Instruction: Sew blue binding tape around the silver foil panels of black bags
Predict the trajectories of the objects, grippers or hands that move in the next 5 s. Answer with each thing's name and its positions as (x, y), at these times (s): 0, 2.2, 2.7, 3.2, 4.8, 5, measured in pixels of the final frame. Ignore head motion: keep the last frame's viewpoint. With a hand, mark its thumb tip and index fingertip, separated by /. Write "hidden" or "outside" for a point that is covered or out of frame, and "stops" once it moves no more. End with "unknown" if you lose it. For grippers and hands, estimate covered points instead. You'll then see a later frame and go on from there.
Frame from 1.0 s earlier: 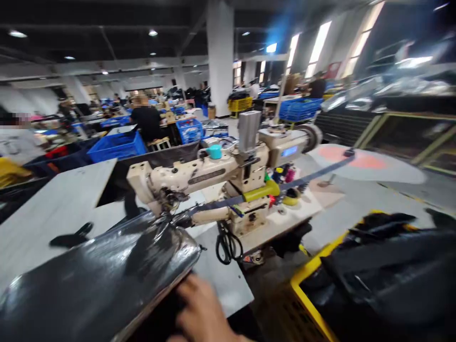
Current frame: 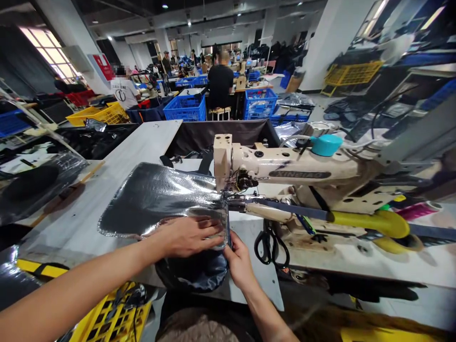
black bag with silver foil panel: (167, 209) (171, 252) (159, 243) (137, 210) (141, 217) (141, 217)
metal swing-out tape binder: (239, 203) (239, 203) (234, 203) (255, 229) stops
right hand: (220, 242)/(219, 225) (228, 217)/(224, 212) (232, 204)/(232, 203) unknown

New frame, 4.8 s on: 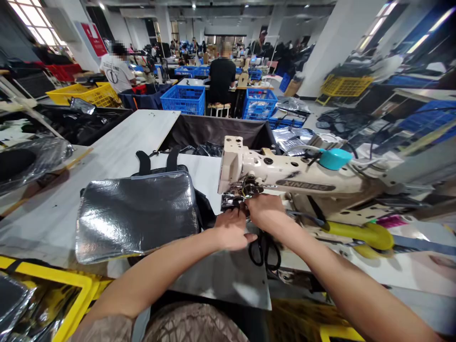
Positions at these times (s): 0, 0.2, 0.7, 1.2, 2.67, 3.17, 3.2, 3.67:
left hand: (256, 238)/(245, 214) (262, 243)/(254, 219) (255, 240)/(245, 210) (258, 241)/(251, 219) (229, 224)/(231, 202) (226, 217)/(229, 206) (227, 216)/(229, 206) unknown
right hand: (249, 209)/(250, 208) (247, 211)/(249, 211) (259, 209)/(255, 207) (243, 212)/(246, 212) (242, 207)/(243, 202) (239, 206)/(240, 206) (240, 205)/(240, 206) (280, 219)/(273, 213)

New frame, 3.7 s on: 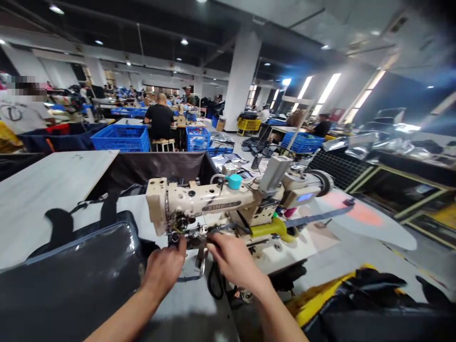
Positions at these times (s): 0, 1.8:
right hand: (210, 247)/(207, 243) (427, 144)/(405, 151)

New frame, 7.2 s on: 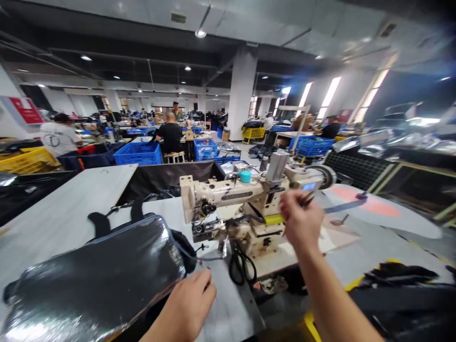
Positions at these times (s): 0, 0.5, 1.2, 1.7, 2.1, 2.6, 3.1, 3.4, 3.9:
small thread snips: (308, 198) (201, 303) (252, 283) (223, 293) (217, 263) hidden hidden hidden hidden
small bobbin of black thread: hidden hidden hidden hidden (202, 278) (199, 229) hidden hidden hidden
left hand: (213, 294)/(210, 300) (155, 303)/(166, 294) (194, 292)/(206, 283) (206, 304)/(212, 290) (206, 280)/(206, 265) outside (169, 332)/(175, 330) (169, 274)/(174, 269) (190, 260)/(186, 260)
right hand: (260, 209)/(254, 212) (185, 311)/(194, 309) (240, 280)/(240, 274) (210, 285)/(216, 308) (205, 275)/(205, 281) (198, 230)/(205, 233) (205, 247)/(203, 251) (203, 254)/(200, 259) (208, 246)/(204, 250)

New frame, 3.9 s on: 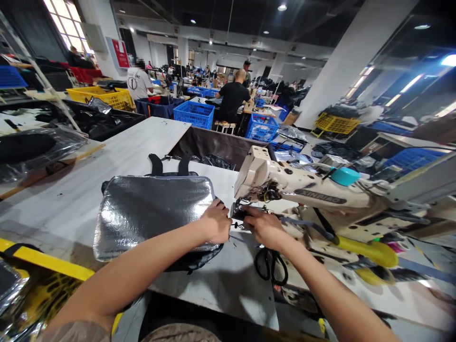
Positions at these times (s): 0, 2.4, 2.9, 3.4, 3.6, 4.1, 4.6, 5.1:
left hand: (231, 230)/(225, 227) (225, 221)/(226, 220) (218, 226)/(221, 230) unknown

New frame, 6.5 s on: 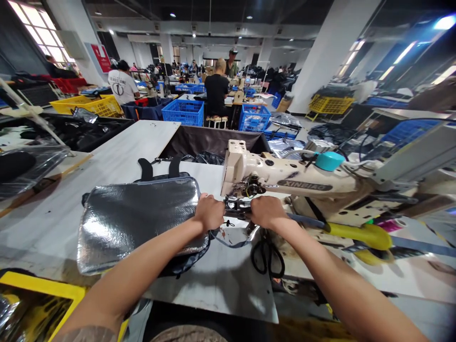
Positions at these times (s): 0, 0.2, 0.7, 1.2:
blue binding tape: (305, 221) (305, 221) (305, 221) (237, 241)
left hand: (223, 212)/(219, 215) (219, 212)/(215, 214) (216, 210)/(218, 209) (234, 243)/(234, 232)
right hand: (249, 213)/(255, 208) (248, 213)/(253, 210) (246, 217)/(248, 214) (269, 217)/(255, 212)

